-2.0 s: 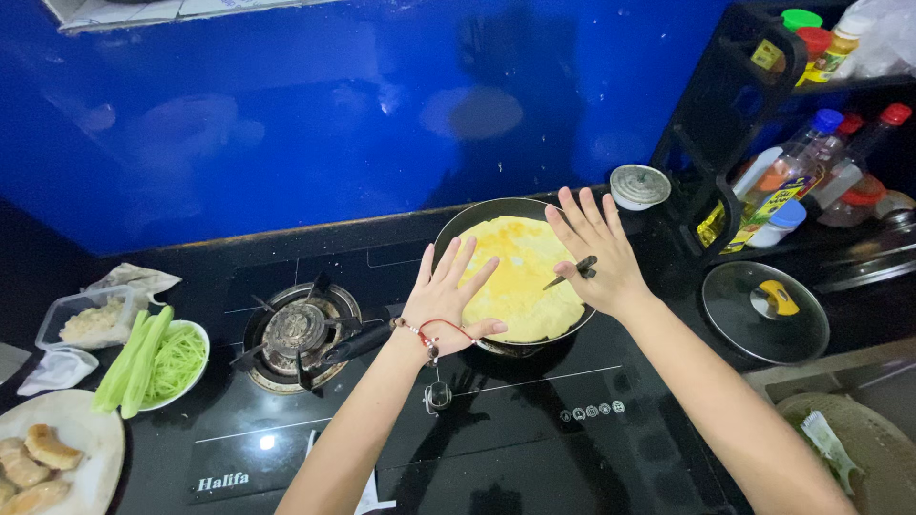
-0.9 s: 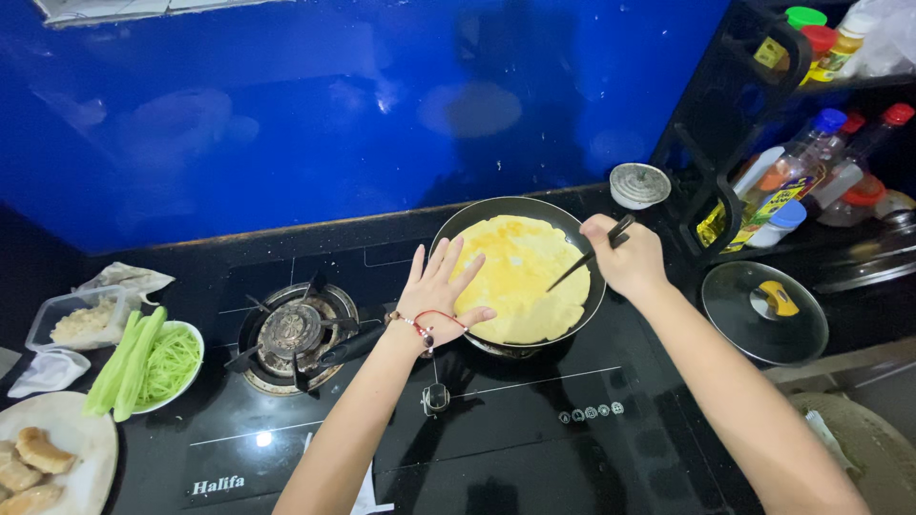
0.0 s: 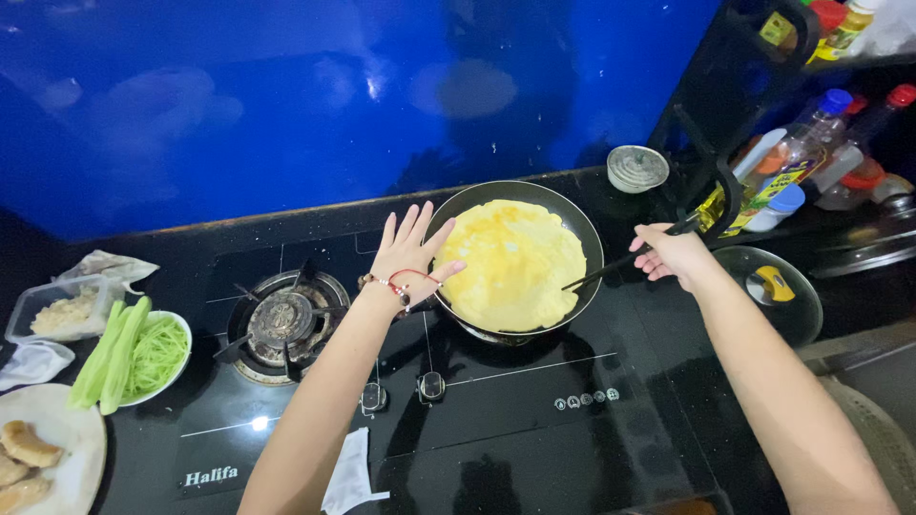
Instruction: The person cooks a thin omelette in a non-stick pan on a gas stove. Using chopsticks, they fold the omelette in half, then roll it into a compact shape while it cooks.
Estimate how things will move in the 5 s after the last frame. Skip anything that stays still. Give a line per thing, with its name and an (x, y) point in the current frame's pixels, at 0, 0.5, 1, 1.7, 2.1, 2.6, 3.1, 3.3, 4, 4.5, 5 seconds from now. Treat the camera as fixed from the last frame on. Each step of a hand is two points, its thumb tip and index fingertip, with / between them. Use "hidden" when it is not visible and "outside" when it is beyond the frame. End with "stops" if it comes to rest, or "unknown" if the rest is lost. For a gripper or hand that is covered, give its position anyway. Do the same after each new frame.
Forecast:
black chopsticks: (630, 257) (628, 275) (639, 264) (663, 240) (637, 273) (619, 299) (623, 287) (624, 281) (660, 292) (635, 265) (635, 269)
left hand: (462, 266)/(450, 218) (459, 274)/(450, 223) (381, 356)/(365, 335) (388, 349)/(372, 329) (370, 358)/(358, 339) (369, 358)/(360, 342) (373, 359)/(361, 344) (374, 356)/(363, 344) (383, 358)/(376, 341) (368, 341)/(364, 322) (368, 343)/(363, 325)
right hand: (641, 229)/(636, 249) (648, 249)/(640, 267) (667, 237)/(654, 254) (692, 215)/(672, 234) (642, 250)/(638, 269) (641, 283)/(636, 294) (654, 270)/(639, 284) (657, 264)/(641, 277) (676, 275)/(667, 287) (649, 249)/(644, 259) (661, 257)/(651, 265)

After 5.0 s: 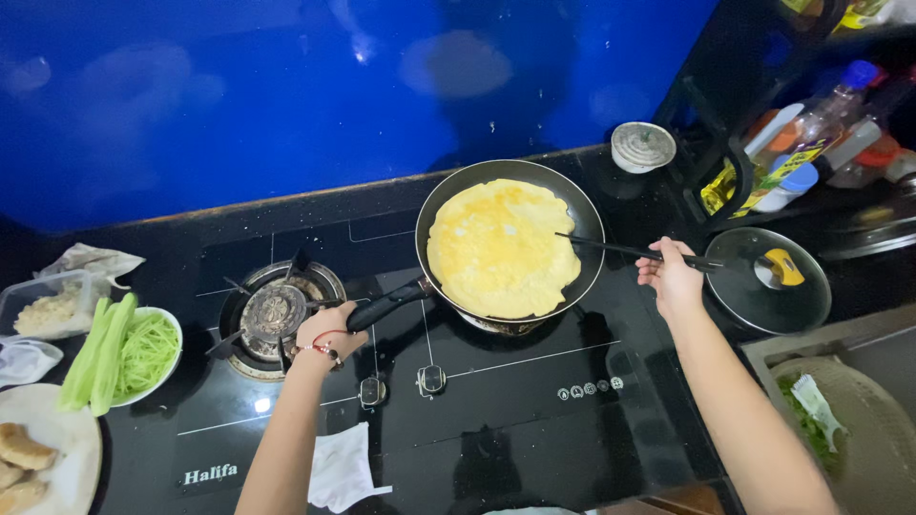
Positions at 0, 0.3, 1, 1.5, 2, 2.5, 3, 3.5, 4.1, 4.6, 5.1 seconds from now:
black chopsticks: (638, 252) (632, 254) (624, 258) (630, 264) (632, 279) (589, 238) (614, 237) (622, 207) (621, 222) (622, 229) (616, 224)
left hand: (362, 336)/(356, 317) (362, 339)/(357, 317) (357, 333)/(352, 309) (358, 333)/(352, 312) (361, 333)/(352, 307) (498, 317)/(487, 229) (518, 317)/(506, 224) (526, 285)/(509, 207) (536, 265)/(520, 187) (535, 265)/(521, 184) (513, 286)/(492, 207)
right hand: (666, 240)/(654, 248) (647, 240)/(642, 248) (646, 240)/(639, 249) (639, 242)/(634, 255) (657, 267)/(650, 277) (576, 227)/(572, 226) (612, 219)/(601, 227) (621, 191)/(617, 209) (638, 203)/(630, 213) (657, 209)/(634, 222) (641, 207)/(629, 218)

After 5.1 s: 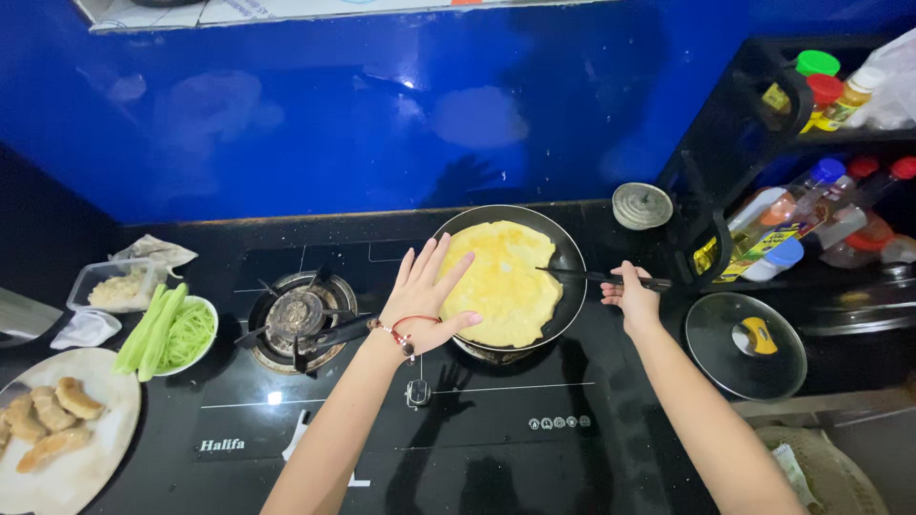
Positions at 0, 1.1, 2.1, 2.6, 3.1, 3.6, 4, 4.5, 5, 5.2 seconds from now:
black chopsticks: (603, 278) (623, 277) (618, 293) (612, 275) (612, 277) (565, 298) (575, 309) (608, 297) (602, 292) (573, 298)
left hand: (481, 319)/(473, 252) (422, 393)/(422, 389) (394, 319)/(397, 309) (431, 297)/(431, 279) (435, 307)/(437, 288) (436, 313)/(439, 292) (441, 312)/(442, 293) (452, 313)/(452, 295) (443, 316)/(443, 299) (467, 314)/(469, 302)
right hand: (626, 264)/(616, 273) (656, 265)/(640, 274) (633, 271)/(624, 287) (628, 259)/(622, 267) (637, 261)/(622, 272) (565, 299)/(571, 302) (577, 309)/(579, 309) (625, 283)/(618, 295) (632, 275)/(616, 287) (592, 282)/(581, 294)

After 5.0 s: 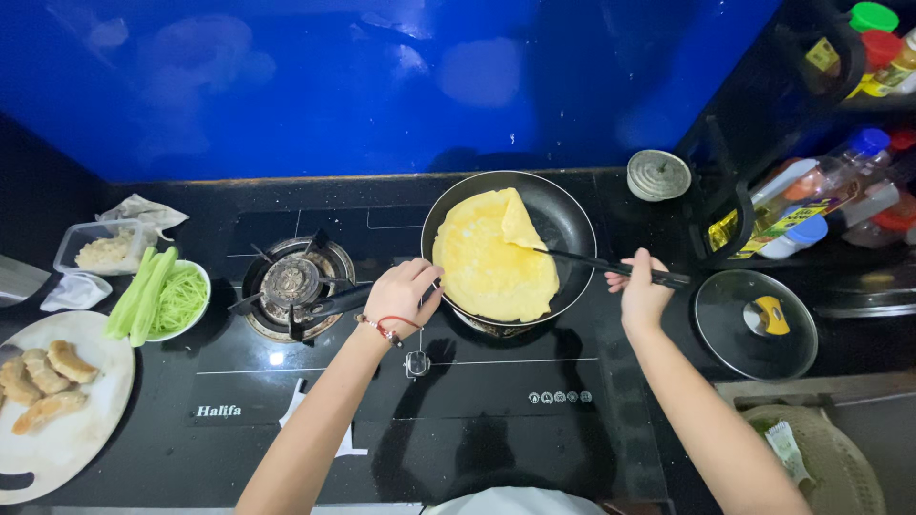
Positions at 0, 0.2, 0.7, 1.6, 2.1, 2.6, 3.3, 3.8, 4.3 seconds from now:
black chopsticks: (610, 266) (578, 272) (582, 281) (586, 276) (595, 275) (583, 276) (629, 246) (633, 253) (651, 257)
thin yellow omelette: (494, 256) (490, 255) (492, 252) (498, 259) (499, 258) (503, 259) (505, 259) (506, 258) (519, 256)
left hand: (439, 291)/(439, 274) (465, 289)/(467, 277) (536, 292)/(538, 256) (472, 303)/(471, 277) (488, 298)/(486, 274) (480, 303)/(477, 280) (506, 292)/(502, 269) (487, 294)/(484, 276) (459, 298)/(457, 279)
right hand: (643, 250)/(625, 261) (600, 256)/(588, 269) (587, 269)/(584, 280) (593, 267)/(598, 280) (612, 265)/(605, 268) (583, 278)/(592, 276) (667, 233)/(648, 244) (674, 247)/(652, 256) (697, 248)/(673, 259)

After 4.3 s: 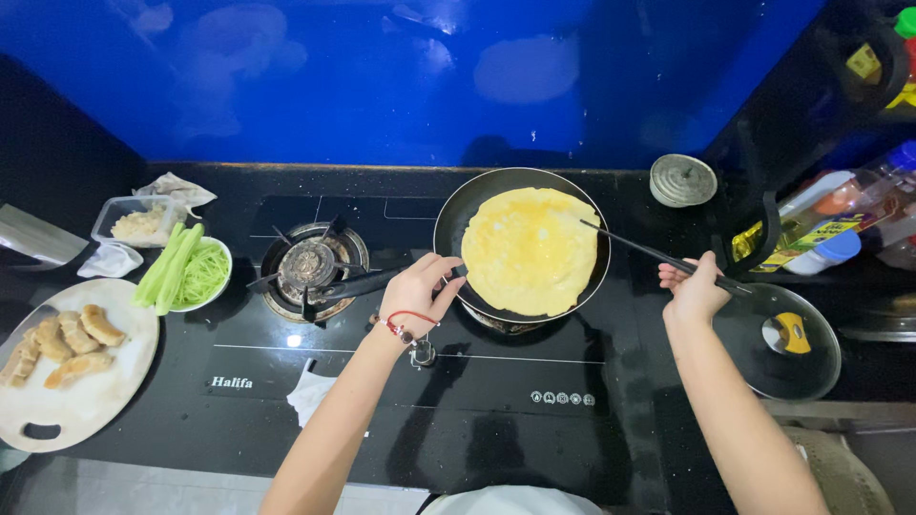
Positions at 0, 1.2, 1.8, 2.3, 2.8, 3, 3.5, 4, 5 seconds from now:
black chopsticks: (664, 257) (514, 297) (533, 304) (610, 308) (587, 269) (569, 271) (609, 257) (602, 246) (555, 259)
thin yellow omelette: (530, 250) (478, 251) (481, 250) (515, 244) (520, 244) (516, 244) (522, 247) (525, 246) (513, 247)
left hand: (461, 283)/(460, 264) (435, 284)/(434, 266) (421, 288)/(421, 271) (399, 287)/(399, 268) (414, 293)/(414, 275) (413, 299)/(412, 279) (436, 296)/(435, 278) stops
right hand: (712, 251)/(686, 261) (514, 300)/(517, 298) (537, 304)/(539, 302) (630, 294)/(620, 300) (612, 260)/(602, 267) (585, 261)/(578, 266) (633, 242)/(621, 246) (631, 235)/(619, 243) (565, 251)/(566, 261)

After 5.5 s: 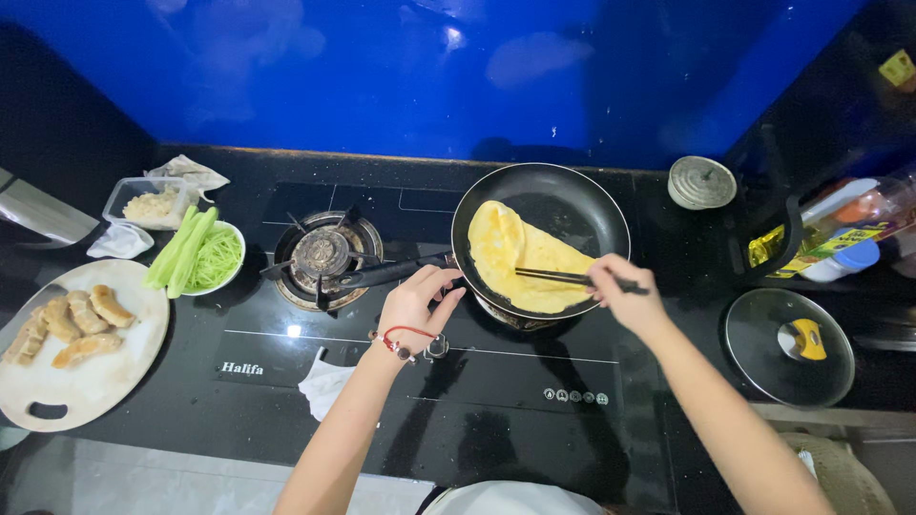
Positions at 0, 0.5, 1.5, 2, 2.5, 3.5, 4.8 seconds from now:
black chopsticks: (580, 279) (593, 247) (576, 211) (580, 205) (552, 201) (557, 234) (551, 251)
black frying pan: (541, 240) (533, 241) (525, 224) (529, 220) (529, 222) (534, 222) (536, 225)
thin yellow omelette: (525, 262) (527, 260) (528, 248) (526, 242) (524, 246) (526, 254) (531, 263)
left hand: (461, 294)/(461, 276) (438, 295)/(437, 277) (433, 257)/(432, 243) (430, 259)/(429, 243) (420, 261)/(419, 247) (435, 259)/(435, 244) (435, 266)/(435, 250)
right hand: (594, 271)/(588, 275) (622, 228)/(611, 242) (597, 190)/(588, 204) (600, 187)/(588, 202) (575, 184)/(562, 196) (575, 215)/(571, 220) (567, 226)/(561, 241)

